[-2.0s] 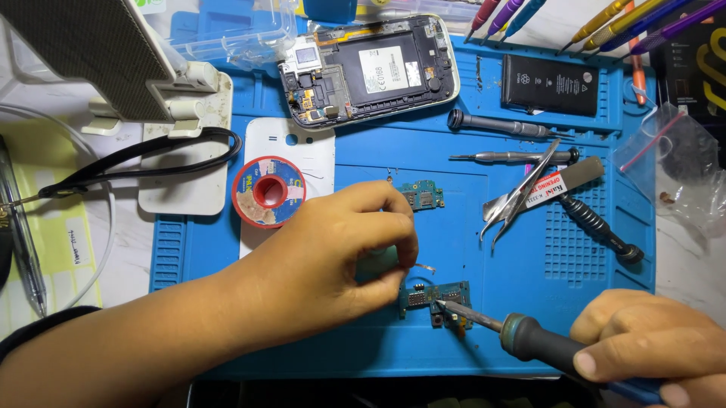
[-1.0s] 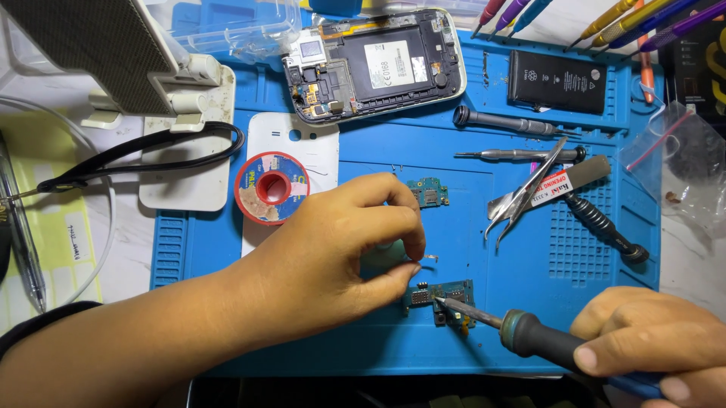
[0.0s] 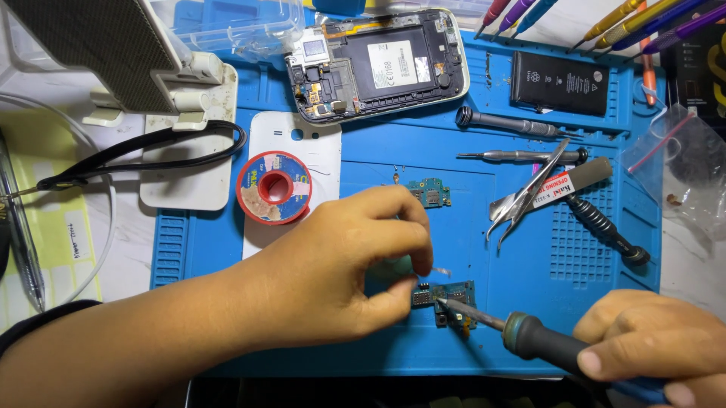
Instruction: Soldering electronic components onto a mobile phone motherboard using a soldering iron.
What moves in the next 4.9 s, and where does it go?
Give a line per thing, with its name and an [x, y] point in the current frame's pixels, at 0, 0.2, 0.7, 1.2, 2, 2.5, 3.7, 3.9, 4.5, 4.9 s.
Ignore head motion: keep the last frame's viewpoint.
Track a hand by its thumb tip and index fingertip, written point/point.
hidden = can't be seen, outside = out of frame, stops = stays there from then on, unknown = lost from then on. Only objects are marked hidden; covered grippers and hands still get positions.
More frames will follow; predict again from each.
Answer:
blue-handled soldering iron: [558, 348] [573, 365] [569, 354] [563, 353] [561, 352] [562, 350] [558, 348] [562, 351] stops
mint-green desoldering wick spool: [388, 267] [396, 293] stops
left hand: [405, 282]/[419, 278] [411, 310]/[429, 303] [409, 314]/[427, 308] [407, 304]/[421, 302] [405, 304]/[416, 301] [405, 304]/[415, 300] [405, 302]/[412, 302] [405, 303]/[413, 303] [402, 304]/[414, 303] [406, 309]/[416, 303]
right hand: [665, 374]/[578, 353] [614, 397]/[586, 375] [665, 390]/[588, 360] [663, 386]/[578, 359] [667, 373]/[584, 358] [666, 377]/[581, 356] [658, 372]/[578, 354] [667, 375]/[581, 356] [673, 395]/[662, 390] outside/[666, 395]

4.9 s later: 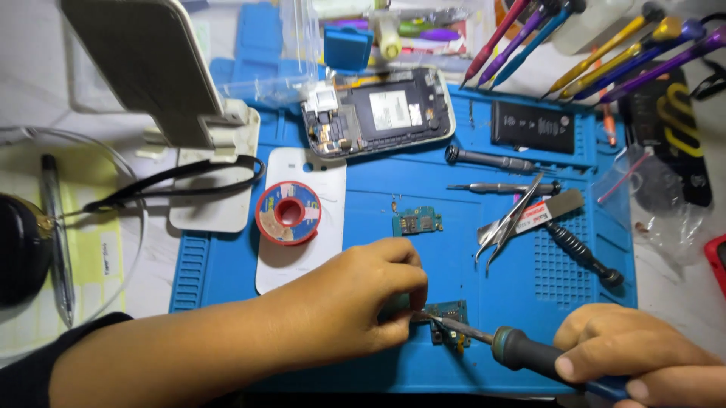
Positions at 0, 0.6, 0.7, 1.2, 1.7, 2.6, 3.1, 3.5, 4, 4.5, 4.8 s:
blue-handled soldering iron: [542, 358] [546, 359] [546, 358] [552, 354] [558, 357] [555, 359] [551, 359] [551, 359] [563, 367] [554, 358] [538, 359]
mint-green desoldering wick spool: [394, 305] [397, 306] [398, 306] [409, 290] [413, 285] [406, 283] [401, 291] [400, 310] stops
left hand: [405, 321]/[414, 315] [417, 323]/[424, 315] [421, 326]/[426, 315] [411, 309]/[441, 286] [406, 306]/[443, 285] [392, 316]/[425, 306] [400, 326]/[415, 318] [405, 326]/[423, 319] [407, 328]/[423, 320] [408, 323]/[420, 317] [405, 324]/[415, 318]
right hand: [626, 405]/[629, 389] [624, 403]/[632, 383] [620, 401]/[632, 383] [625, 404]/[642, 389] outside/[654, 402] outside/[647, 400] outside/[643, 398] outside/[643, 397] [665, 394]/[580, 374] outside/[654, 398] outside/[627, 399]

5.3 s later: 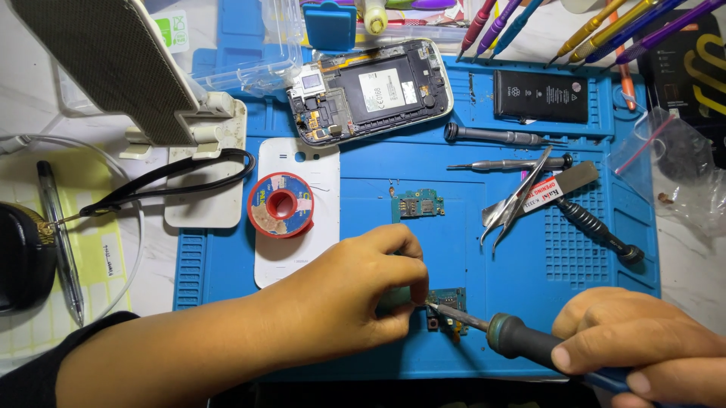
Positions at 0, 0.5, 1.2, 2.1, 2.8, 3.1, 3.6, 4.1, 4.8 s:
blue-handled soldering iron: [539, 346] [544, 352] [552, 340] [563, 382] [652, 384] outside [629, 377] [644, 397] [630, 377]
mint-green desoldering wick spool: [394, 297] [392, 298] [392, 295] [388, 343] [432, 306] [470, 346] [433, 285] [434, 284] [427, 294]
left hand: [404, 314]/[416, 307] [403, 318]/[415, 311] [404, 314]/[416, 306] [410, 360]/[421, 354] [444, 334]/[466, 334] [507, 394]/[530, 385] [464, 326]/[466, 313] [452, 319]/[478, 289] [450, 348]/[456, 297]
right hand: [614, 392]/[630, 385] [632, 401]/[640, 381] [637, 390]/[661, 373] [625, 394]/[638, 385] [683, 386]/[711, 390] outside [683, 386]/[699, 378] outside outside

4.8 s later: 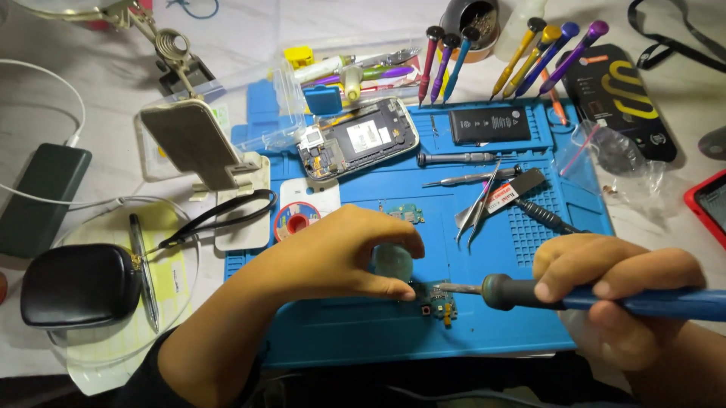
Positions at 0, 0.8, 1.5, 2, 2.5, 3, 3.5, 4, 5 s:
blue-handled soldering iron: [531, 294] [510, 302] [487, 296] [483, 296] [481, 295] [477, 294] [479, 294] [479, 296] [492, 302]
left hand: [411, 299]/[416, 265] [405, 291]/[416, 254] [403, 288]/[412, 257] [404, 280]/[413, 251] [404, 281]/[415, 250] [404, 278]/[415, 247] [404, 278]/[415, 248] [400, 277]/[413, 246] [395, 275]/[411, 243]
right hand: [598, 305]/[609, 291] [573, 315]/[546, 311] [542, 309]/[549, 293] [531, 312]/[539, 293] [528, 309]/[538, 292] [522, 308]/[532, 294] [527, 310]/[534, 296] stops

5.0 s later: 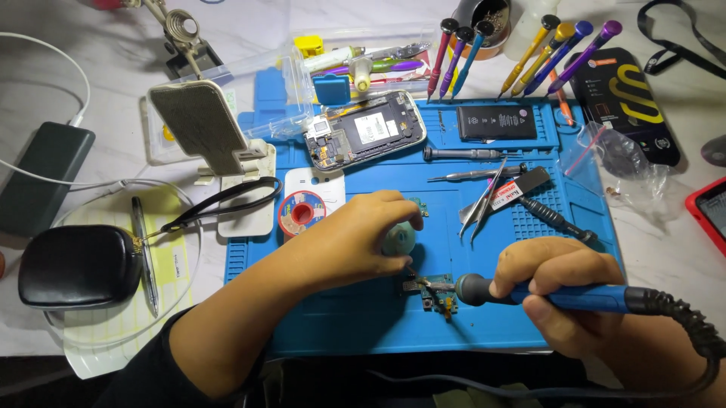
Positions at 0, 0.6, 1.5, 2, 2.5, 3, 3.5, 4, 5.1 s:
blue-handled soldering iron: [499, 291] [508, 286] [497, 285] [485, 284] [487, 288] [492, 289] [485, 288] [492, 289] [484, 287]
right hand: [531, 300]/[542, 290] [555, 297]/[564, 286] [556, 296]/[563, 283] [533, 294]/[544, 280] [535, 304]/[546, 287] [548, 304]/[557, 287] [533, 303]/[543, 286] [540, 304]/[549, 289] [527, 299]/[539, 285]

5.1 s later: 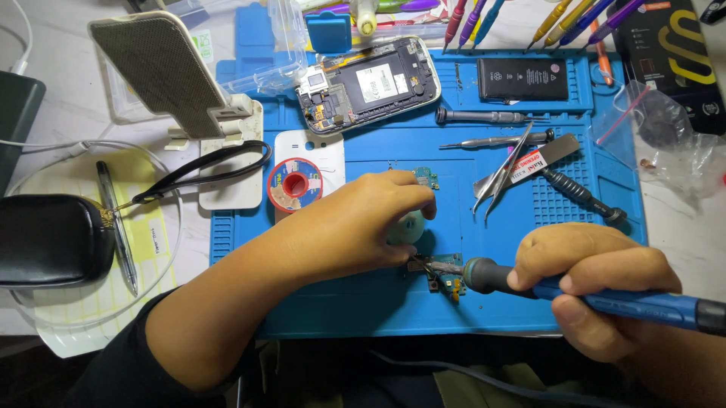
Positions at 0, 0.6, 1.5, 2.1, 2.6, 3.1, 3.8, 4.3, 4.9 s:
blue-handled soldering iron: [509, 280] [514, 285] [511, 283] [550, 294] [569, 303] [567, 302] [578, 284] [579, 275] [586, 276]
mint-green desoldering wick spool: [405, 227] [401, 213] [406, 190] [417, 193] [418, 205] [415, 217] [408, 208] [403, 189] [407, 179]
left hand: [403, 253]/[427, 222] [409, 240]/[424, 207] [424, 215]/[430, 179] [437, 223]/[444, 187] [439, 235]/[449, 200] [430, 248]/[446, 214] [449, 223]/[439, 201] [447, 182]/[433, 197] [441, 195]/[443, 162]
right hand: [562, 297]/[578, 283] [570, 305]/[584, 292] [565, 301]/[575, 287] [575, 309]/[589, 298] [581, 304]/[594, 296] [587, 305]/[597, 295] [604, 277]/[609, 272] [606, 270]/[614, 265] [621, 272]/[629, 267]

